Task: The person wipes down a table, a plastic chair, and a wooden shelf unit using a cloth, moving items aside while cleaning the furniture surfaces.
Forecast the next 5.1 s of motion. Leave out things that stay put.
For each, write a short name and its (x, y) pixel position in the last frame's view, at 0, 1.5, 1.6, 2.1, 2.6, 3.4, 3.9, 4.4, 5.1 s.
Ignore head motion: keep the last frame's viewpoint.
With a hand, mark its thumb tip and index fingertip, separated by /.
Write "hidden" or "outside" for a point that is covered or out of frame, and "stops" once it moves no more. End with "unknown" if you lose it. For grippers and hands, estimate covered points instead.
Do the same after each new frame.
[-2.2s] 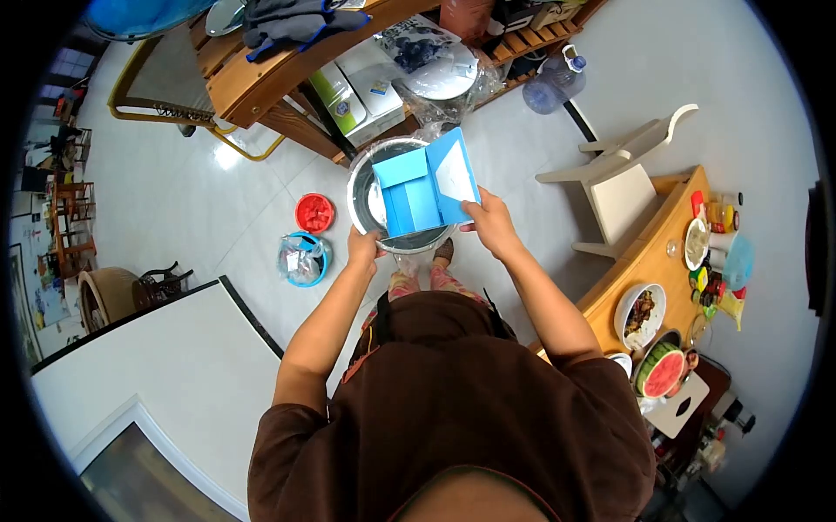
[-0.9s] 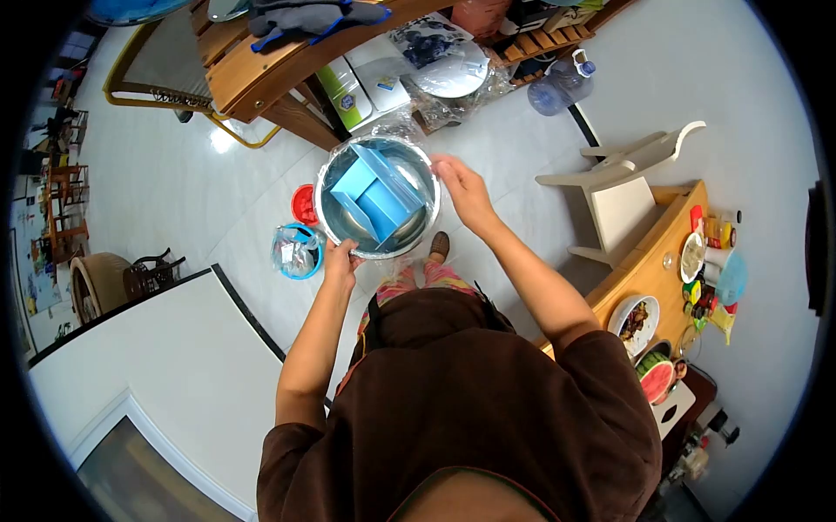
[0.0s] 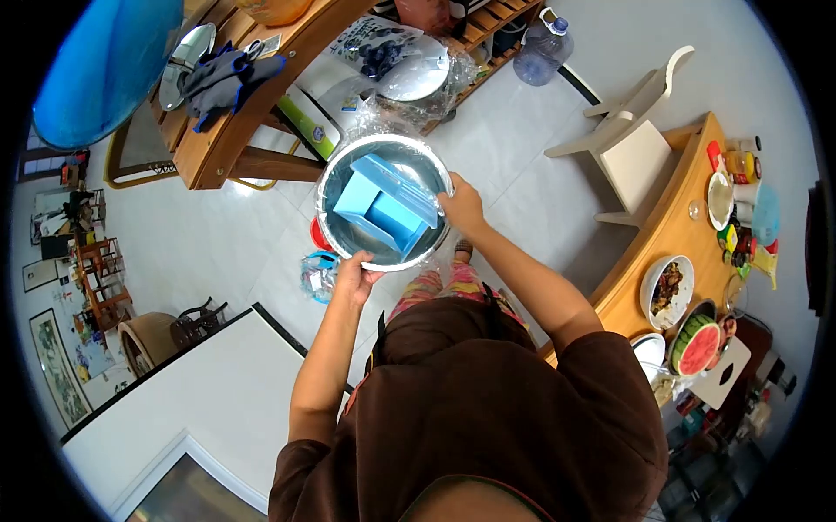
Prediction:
open blue cardboard box: (387, 206) (303, 95) (303, 100) (312, 96) stops
stainless steel bowl: (385, 204) (304, 96) (305, 98) (314, 102) stops
dark gray cloth with blue trim: (229, 81) (229, 81) (229, 81) (229, 81) (231, 79) (324, 41) (332, 31) outside outside
left hand: (369, 254)/(371, 248) (299, 126)/(306, 122) (300, 129)/(309, 126) (320, 139)/(324, 147) (265, 176)/(268, 166) (251, 97)/(250, 78) (266, 90)/(255, 65) (278, 87)/(253, 63) (280, 83)/(247, 64)
right hand: (440, 195)/(442, 174) (435, 219)/(439, 195) (433, 221)/(437, 199) (415, 176)/(418, 150) (206, 106)/(198, 82) (309, 56)/(344, 45) (316, 54)/(351, 35) outside outside

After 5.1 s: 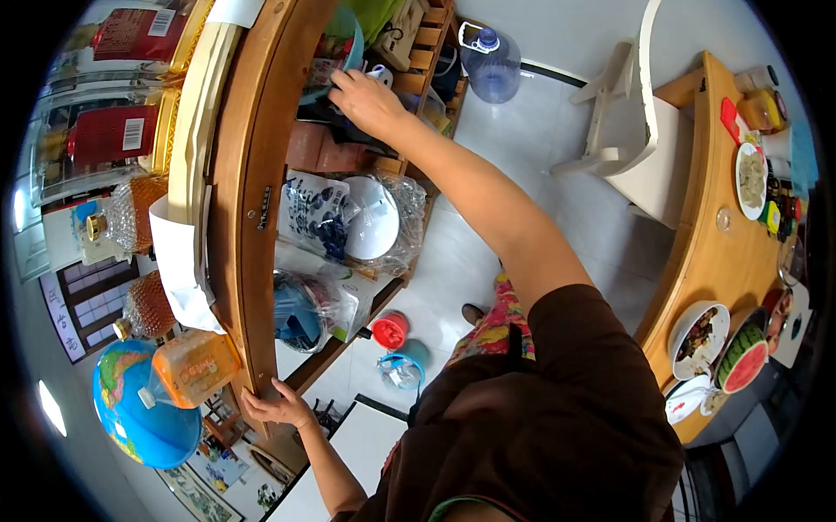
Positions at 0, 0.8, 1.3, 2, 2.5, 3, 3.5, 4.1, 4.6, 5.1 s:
dark gray cloth with blue trim: (334, 112) (396, 97) (408, 124) (422, 144) (407, 321) (251, 414) (259, 438) (251, 431) (245, 425) (255, 442)
left hand: (270, 380)/(242, 390) (270, 375)/(241, 389) (271, 376)/(241, 392) (271, 374)/(241, 389) (274, 380)/(244, 387) (333, 455)/(322, 452) (375, 463)/(369, 461) (346, 455)/(341, 451) (317, 446)/(314, 441) (275, 444)/(268, 430)
right hand: (342, 104)/(343, 102) (410, 98)/(417, 77) (412, 150)/(396, 144) (436, 143)/(424, 135) (418, 335)/(405, 317) (256, 425)/(239, 424) (262, 448)/(254, 445) (270, 444)/(260, 444) (255, 436)/(244, 435) (252, 449)/(241, 447)

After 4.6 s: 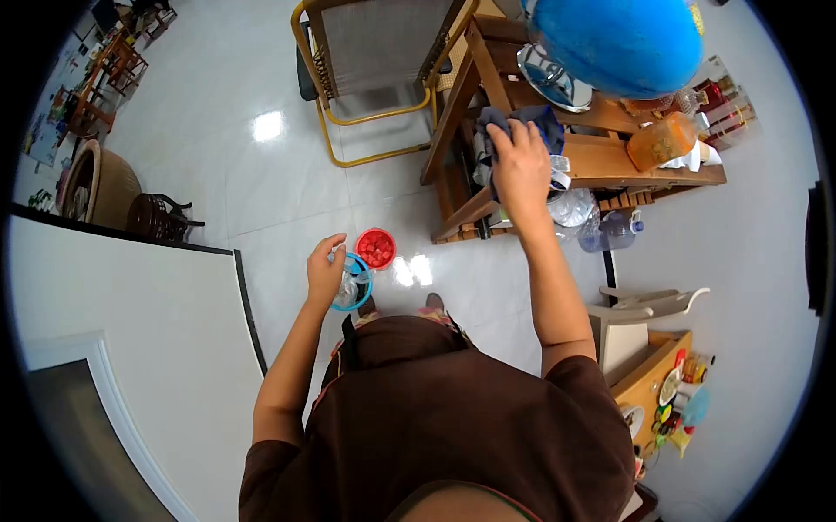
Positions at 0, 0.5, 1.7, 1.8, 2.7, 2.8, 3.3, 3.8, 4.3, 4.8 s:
dark gray cloth with blue trim: (520, 133) (476, 141) (490, 14) (485, 17) (463, 66) (463, 73) (442, 166) (519, 208) (505, 202) (466, 220)
left hand: (341, 245)/(342, 235) (433, 177)/(436, 157) (491, 12)/(489, 2) (490, 31)/(490, 13) (461, 72)/(460, 64) (463, 80)/(460, 68) (444, 145)/(454, 158) (478, 165)/(489, 182) (470, 166)/(490, 182) (478, 195)/(491, 178)
right hand: (504, 149)/(496, 125) (480, 141)/(484, 117) (528, 127)/(554, 122) (527, 129)/(552, 122) (527, 125)/(549, 119) (527, 126)/(549, 119) (434, 172)/(460, 150) (522, 206)/(554, 209) (487, 199)/(510, 197) (451, 226)/(454, 217)

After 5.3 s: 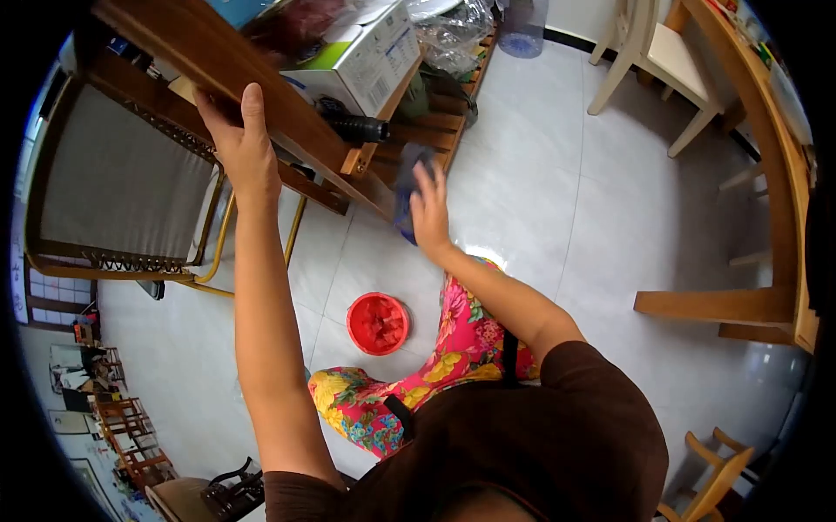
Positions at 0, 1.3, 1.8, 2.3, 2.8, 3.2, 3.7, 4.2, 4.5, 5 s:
dark gray cloth with blue trim: (413, 189) (331, 234) (158, 66) (124, 17) (213, 80) (282, 136) (213, 64) (293, 200) (222, 208) (293, 162)
left hand: (244, 82)/(202, 74) (247, 98)/(199, 97) (185, 182)/(225, 127) (196, 154)/(238, 107) (218, 146)/(255, 111) (206, 148)/(247, 110) (191, 148)/(221, 119) (262, 211)/(277, 181) (205, 201)/(204, 174) (285, 165)/(261, 144)
right hand: (414, 194)/(419, 165) (346, 254)/(327, 229) (178, 133)/(165, 114) (141, 31)/(98, 33) (237, 106)/(204, 63) (279, 170)/(260, 138) (211, 126)/(202, 101) (306, 211)/(285, 204) (211, 191)/(183, 146) (162, 81)/(134, 23)

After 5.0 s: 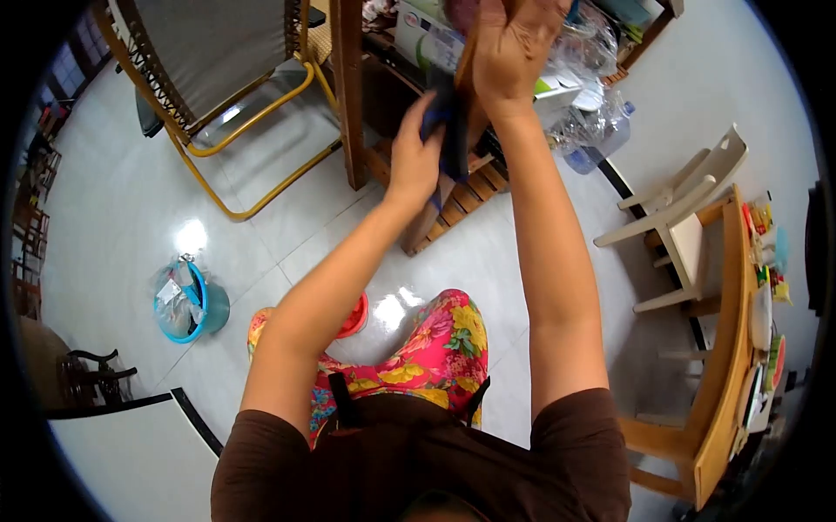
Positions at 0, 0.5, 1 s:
dark gray cloth with blue trim: (445, 130) (351, 66) outside
left hand: (438, 127)/(431, 94) (334, 57)/(319, 46) outside
right hand: outside (507, 9)/outside (508, 5)/outside

